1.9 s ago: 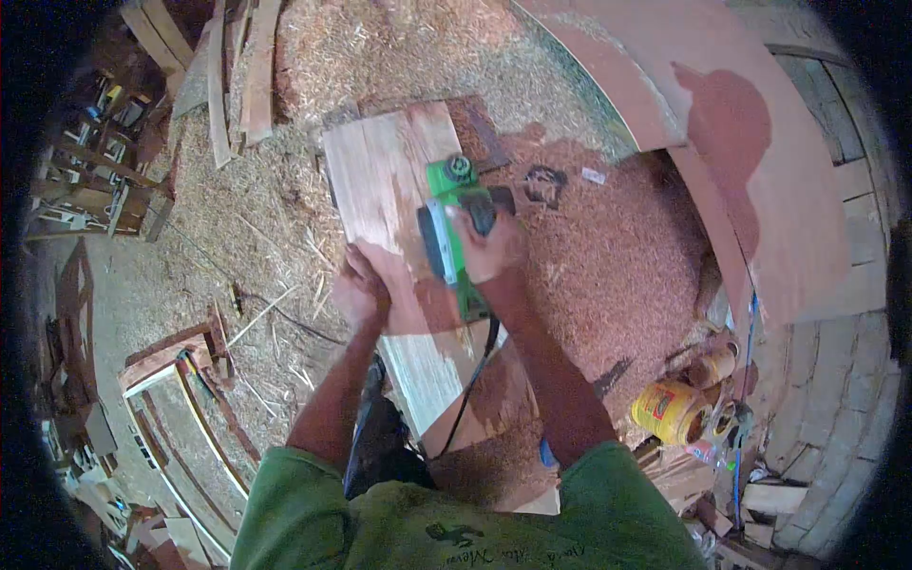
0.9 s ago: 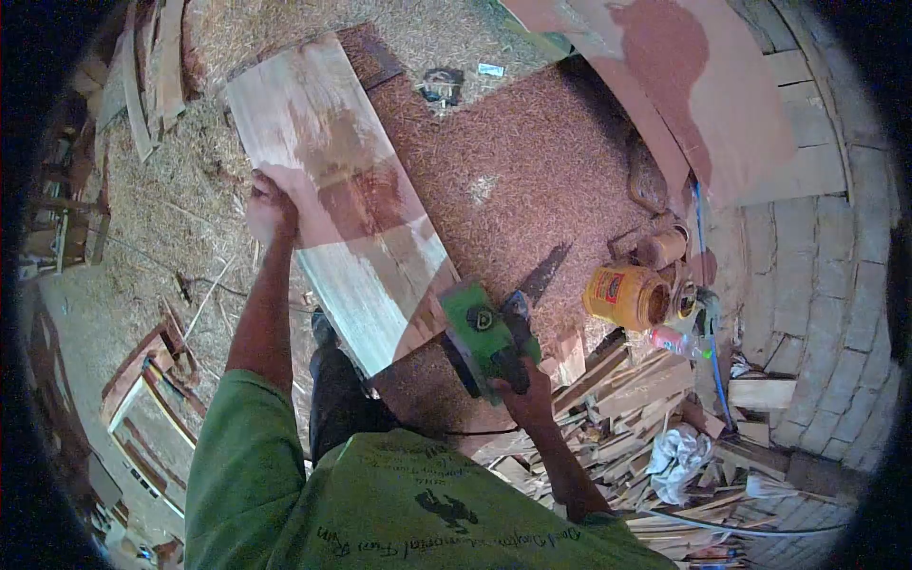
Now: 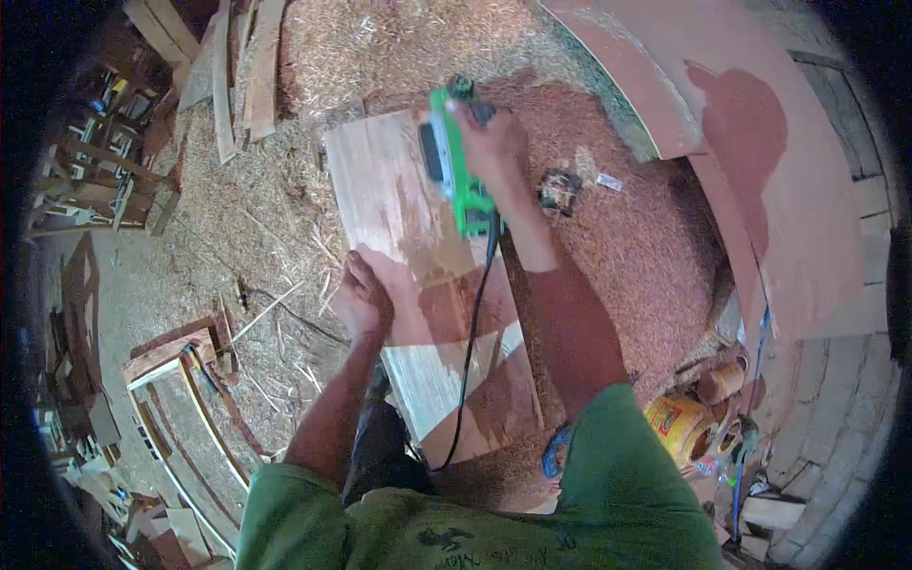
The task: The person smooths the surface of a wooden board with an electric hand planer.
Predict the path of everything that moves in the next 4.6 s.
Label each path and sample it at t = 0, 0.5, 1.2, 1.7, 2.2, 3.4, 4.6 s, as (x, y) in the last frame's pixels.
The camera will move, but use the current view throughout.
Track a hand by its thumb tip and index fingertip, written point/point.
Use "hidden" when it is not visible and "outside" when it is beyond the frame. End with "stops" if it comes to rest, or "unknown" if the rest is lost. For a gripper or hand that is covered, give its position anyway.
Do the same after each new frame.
green electric hand planer: (460, 157) (494, 309) (545, 394) (459, 146) (492, 346) (421, 130) (434, 340)
thick wooden board: (428, 285) (434, 305) (433, 296) (427, 283) (431, 306) (423, 282) (416, 284)
right hand: (449, 106)/(480, 131) (499, 278)/(518, 273) (537, 409)/(553, 398) (452, 87)/(476, 119) (497, 325)/(518, 313) (410, 72)/(442, 97) (428, 343)/(459, 325)

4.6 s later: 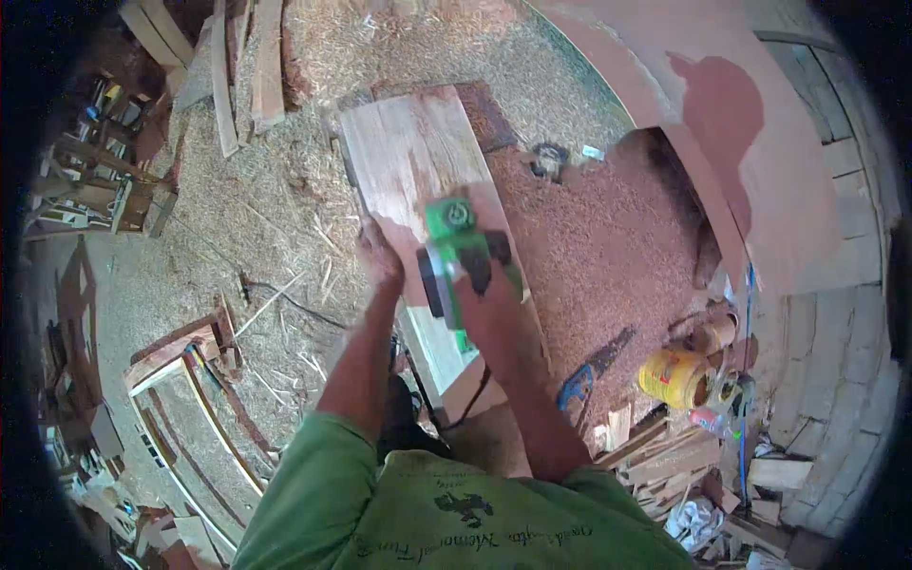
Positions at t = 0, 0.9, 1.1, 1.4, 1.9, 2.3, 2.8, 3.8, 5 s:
green electric hand planer: (462, 265) (456, 244) (514, 423) (522, 520) (556, 505) (554, 501) (550, 504) stops
thick wooden board: (430, 242) (421, 219) (440, 261) (479, 290) (476, 317) (457, 304) (477, 364) (499, 333) (414, 350)
left hand: (369, 218)/(385, 221) (370, 218)/(376, 217) (381, 221)/(366, 215) (532, 303)/(538, 271) (485, 384)/(491, 348) (410, 397)/(412, 381) (454, 470)/(416, 428) (488, 352)/(542, 300) (419, 371)/(413, 326)
right hand: (452, 278)/(476, 266) (452, 254)/(474, 243) (505, 447)/(525, 434) (531, 527)/(534, 523) (567, 514)/(565, 508) (564, 510)/(567, 503) (563, 511)/(566, 503) (451, 478)/(515, 462) (563, 354)/(621, 311)

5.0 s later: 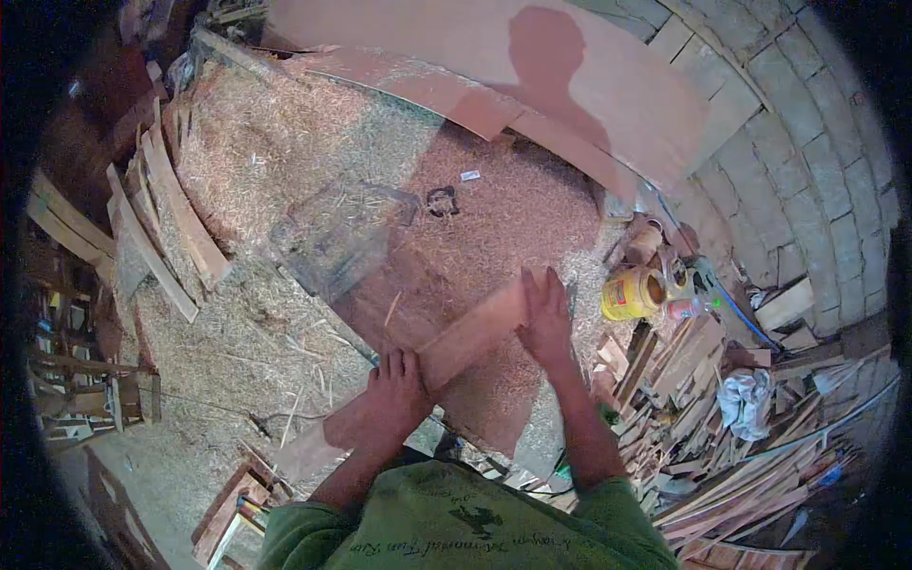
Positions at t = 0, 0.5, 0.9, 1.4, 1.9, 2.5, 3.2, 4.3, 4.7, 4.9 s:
green electric hand planer: (573, 459) (573, 459) (573, 459) (573, 459) (573, 459) (573, 459) (573, 459) (588, 455) stops
thick wooden board: (420, 373) (431, 360) (400, 356) (418, 372) (446, 360) (408, 322) (378, 316) (447, 360) (452, 362) (440, 363)
left hand: (431, 386)/(412, 358) (458, 377)/(413, 347) (406, 336)/(365, 314) (436, 325)/(421, 308) (466, 331)/(388, 316) (425, 295)/(359, 288) (376, 272)/(337, 283) (461, 373)/(410, 335) (468, 376)/(416, 337) (444, 360)/(399, 335)
right hand: (517, 324)/(533, 274) (454, 433)/(454, 402) (472, 465)/(469, 450) (497, 503)/(488, 476) (470, 510)/(490, 450) (510, 462)/(510, 402) (472, 424)/(480, 358) (611, 445)/(609, 441) (613, 442)/(610, 438) (614, 457)/(611, 449)

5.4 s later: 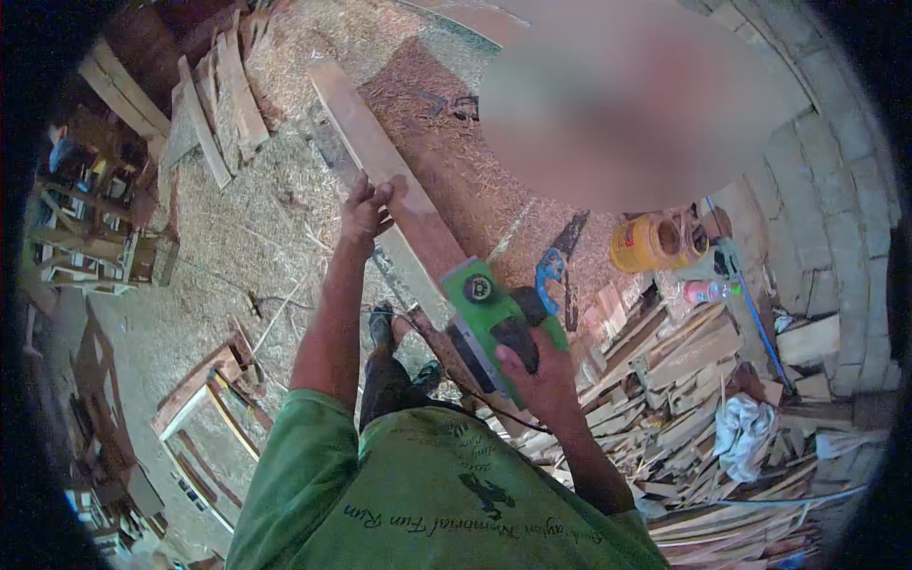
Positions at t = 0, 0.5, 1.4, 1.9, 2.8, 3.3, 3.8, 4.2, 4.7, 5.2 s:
green electric hand planer: (496, 325) (474, 292) (386, 169) (329, 87) (403, 193) (466, 295) (424, 219) (394, 173) (340, 82) (335, 75)
thick wooden board: (396, 199) (386, 185) (361, 148) (359, 151) (377, 172) (390, 185) (377, 166) (372, 160) (371, 150) (373, 160)
left hand: (388, 184)/(379, 174) (383, 181)/(377, 175) (324, 186)/(373, 188) (389, 199)/(364, 186) (348, 192)/(373, 188) (348, 191)/(375, 186) (350, 192)/(374, 187) (349, 200)/(376, 199) (400, 200)/(371, 189) (364, 206)/(377, 201)
right hand: (498, 353)/(521, 337) (470, 305)/(494, 298) (367, 136)/(392, 144) (309, 49)/(328, 65) (390, 159)/(413, 164) (464, 298)/(492, 290) (414, 200)/(443, 201) (376, 140)/(400, 145) (319, 40)/(343, 57) (313, 39)/(334, 54)

